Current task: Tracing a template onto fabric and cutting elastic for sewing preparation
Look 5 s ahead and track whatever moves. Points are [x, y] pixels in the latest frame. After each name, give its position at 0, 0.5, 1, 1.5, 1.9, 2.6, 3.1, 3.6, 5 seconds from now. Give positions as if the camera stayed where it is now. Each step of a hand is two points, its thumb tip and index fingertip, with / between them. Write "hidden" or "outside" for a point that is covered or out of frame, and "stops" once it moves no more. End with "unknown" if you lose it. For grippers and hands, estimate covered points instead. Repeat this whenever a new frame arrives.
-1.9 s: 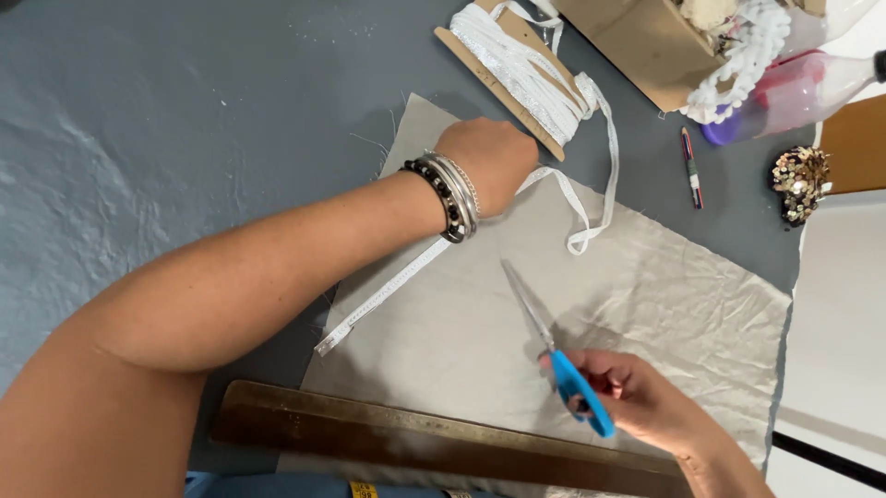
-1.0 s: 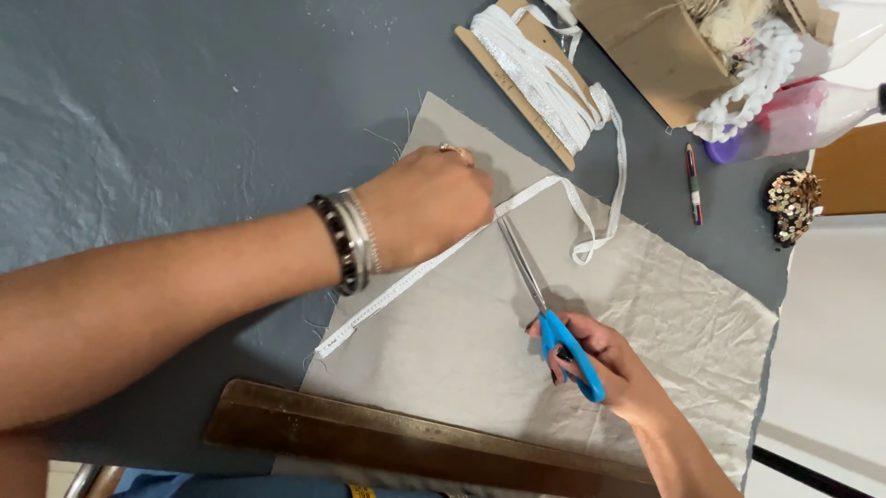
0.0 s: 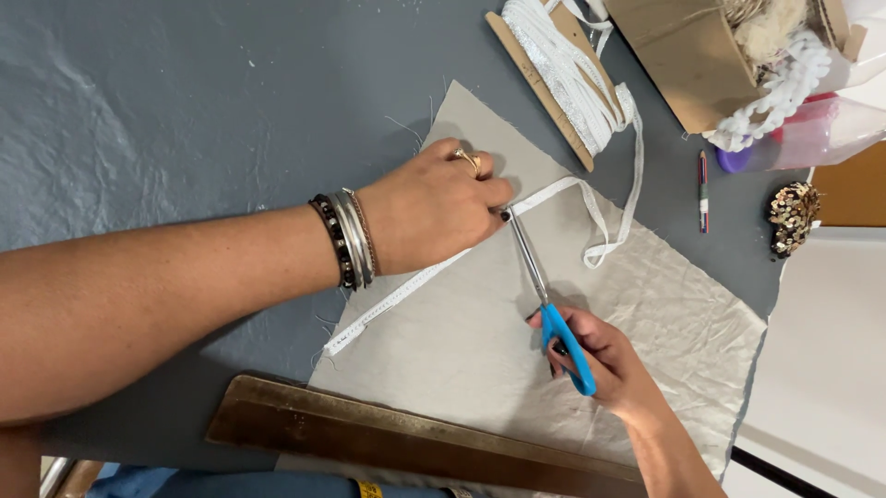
blue-handled scissors: [548, 307] [547, 304] [547, 306] [538, 305] [536, 307] [535, 318] [533, 318] [538, 319] [548, 308]
left hand: [499, 230]/[473, 228] [499, 230]/[469, 231] [494, 230]/[461, 236] [492, 232]/[460, 239] [488, 232]/[458, 240] [506, 216]/[487, 236] [506, 216]/[485, 248] [507, 223]/[484, 251] [518, 232]/[477, 238]

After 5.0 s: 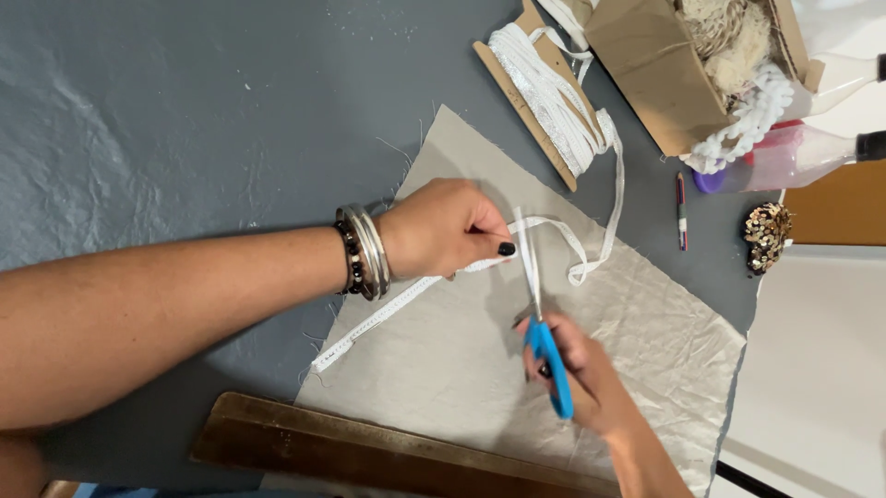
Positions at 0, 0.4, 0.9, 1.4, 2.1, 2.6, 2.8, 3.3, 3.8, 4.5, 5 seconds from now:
blue-handled scissors: [539, 322] [632, 222] [640, 203] [666, 243] stops
short white elastic piece: [411, 293] [410, 288] [402, 290] [412, 303] [378, 312] [404, 287] stops
long white elastic strand: [577, 274] [577, 274] [577, 274] [577, 274] [625, 239] [665, 200] [672, 219] [589, 307] [540, 328] [530, 308] [529, 312]
left hand: [509, 249]/[471, 254] [495, 239]/[513, 219] [490, 233]/[511, 209] [472, 255]/[493, 256] [482, 243]/[484, 244] [589, 229]/[553, 242] [599, 266]/[593, 254] [568, 283]/[582, 297] [507, 229]/[522, 238] [498, 216]/[500, 220] [502, 266]/[514, 273]
right hand: [541, 362]/[524, 333] [645, 249]/[649, 237] [634, 211]/[648, 202] [546, 259]/[517, 248] [610, 228]/[610, 203] [601, 226]/[601, 232] [606, 269]/[602, 281] [609, 318]/[580, 324] [554, 351]/[544, 321] [540, 346]/[534, 320] [541, 347]/[532, 327]

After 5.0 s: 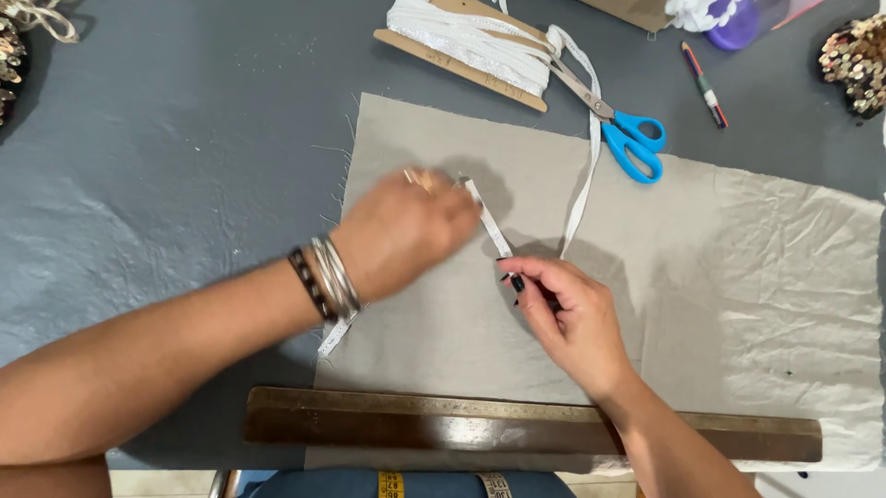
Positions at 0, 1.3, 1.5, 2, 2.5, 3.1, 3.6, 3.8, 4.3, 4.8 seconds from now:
long white elastic strand: [505, 252] [502, 254] [503, 252] [502, 250] [502, 246] [502, 246] [506, 248] [504, 246] [501, 254] [510, 292]
left hand: [454, 216]/[469, 218] [447, 177]/[439, 185] [447, 179]/[439, 186] [450, 179]/[436, 184] [449, 181]/[435, 185] [447, 177]/[446, 157] [447, 239]/[472, 218] [449, 242]/[471, 218] [443, 235]/[464, 213] [436, 236]/[447, 221]
right hand: [522, 282]/[505, 265] [524, 285]/[508, 268] [523, 282]/[507, 265] [522, 280]/[507, 263] [527, 278]/[508, 258] [525, 278]/[507, 257] [525, 281]/[507, 258] [524, 282]/[505, 256] [526, 274]/[510, 252] [462, 184]/[457, 180]

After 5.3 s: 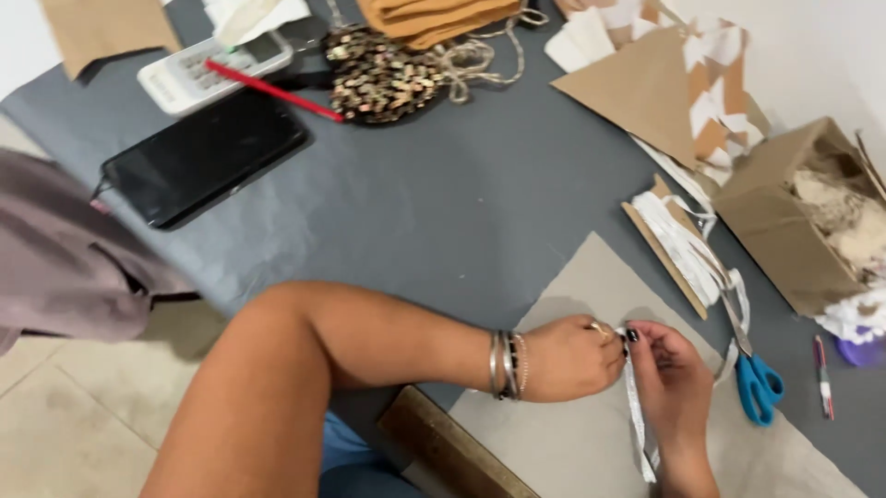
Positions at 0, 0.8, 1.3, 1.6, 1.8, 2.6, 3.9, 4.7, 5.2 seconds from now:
long white elastic strand: [640, 436] [658, 460] [665, 458] [678, 457] [678, 456] [658, 405] outside outside outside
left hand: [607, 366]/[605, 365] [622, 373]/[615, 390] [612, 356]/[638, 351] [621, 340]/[633, 340] [622, 338]/[631, 338] [624, 341]/[639, 334] [645, 398]/[612, 351] [643, 396]/[611, 359] [636, 373]/[602, 361]
right hand: [637, 340]/[632, 330] [653, 347]/[649, 336] [639, 341]/[645, 330] [644, 341]/[646, 330] [645, 341]/[647, 330] [649, 425]/[661, 405] outside outside outside

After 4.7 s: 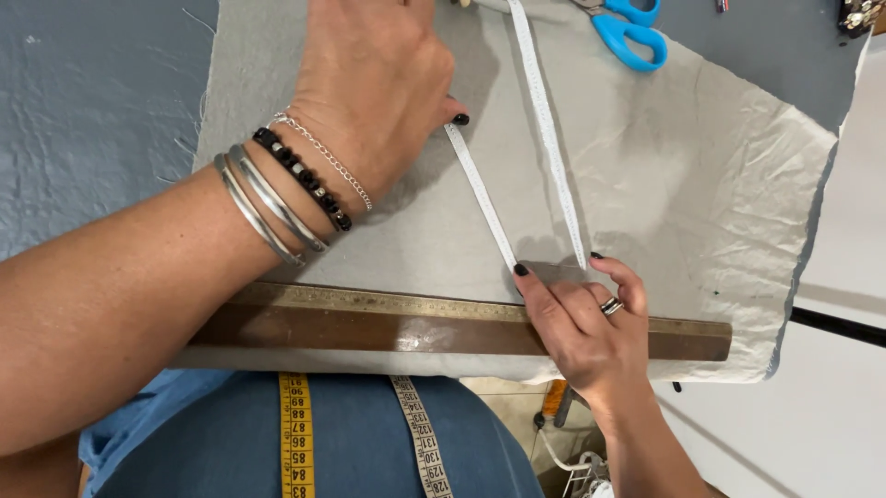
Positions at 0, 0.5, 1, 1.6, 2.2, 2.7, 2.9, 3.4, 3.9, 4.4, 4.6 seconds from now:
short white elastic piece: [187, 195] [187, 195] [187, 195] [187, 195] [187, 195] [187, 195] [187, 195] [263, 139] [288, 119] [248, 139] [224, 142]
long white elastic strand: [512, 263] [507, 259] [494, 273] [493, 274] [493, 271] [497, 274] [505, 284] [516, 262] [514, 261] [505, 265] [503, 259]
left hand: [465, 108]/[404, 76] [443, 79]/[392, 87] [376, 33]/[376, 9] [368, 10]/outside [360, 16]/[371, 13] [349, 20]/[341, 40] [349, 33]/[351, 45] [361, 27]/[368, 32] [321, 6]/[332, 26] [351, 28]/[358, 34] [354, 23]/[365, 23]
right hand: [540, 273]/[520, 271] [546, 277]/[518, 271] [526, 300]/[506, 287] [518, 304]/[502, 297] [517, 303]/[500, 296] [516, 309]/[503, 297] [505, 311]/[515, 298] [435, 79]/[411, 40] [441, 75]/[413, 38] [430, 49]/[406, 29] [433, 46]/[409, 13]

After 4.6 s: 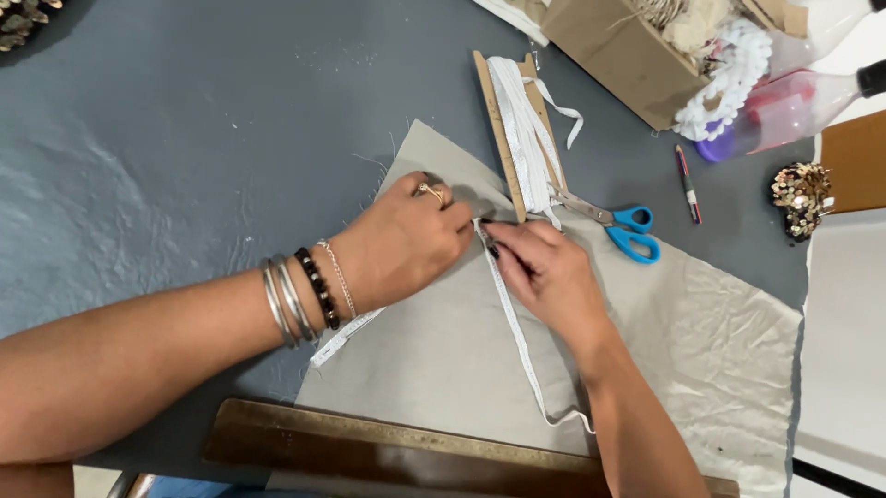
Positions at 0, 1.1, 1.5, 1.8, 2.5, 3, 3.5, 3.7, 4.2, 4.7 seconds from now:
long white elastic strand: [551, 422] [547, 406] [547, 404] [546, 402] [548, 400] [548, 400] [548, 401] [545, 411] [545, 428] [551, 440]
left hand: [450, 236]/[457, 235] [452, 232]/[456, 232] [451, 237]/[458, 232] [455, 227]/[458, 229] [455, 221]/[461, 227] [450, 219]/[460, 225] [454, 228]/[469, 226] [455, 248]/[468, 237] [460, 222]/[473, 233] [450, 217]/[455, 224]
right hand: [501, 251]/[487, 231] [498, 248]/[499, 237] [492, 250]/[498, 250] [497, 250]/[504, 250] [501, 250]/[506, 253] [501, 250]/[506, 254] [499, 247]/[506, 252] [501, 262]/[511, 275] [529, 343]/[524, 346] [533, 376]/[537, 365]

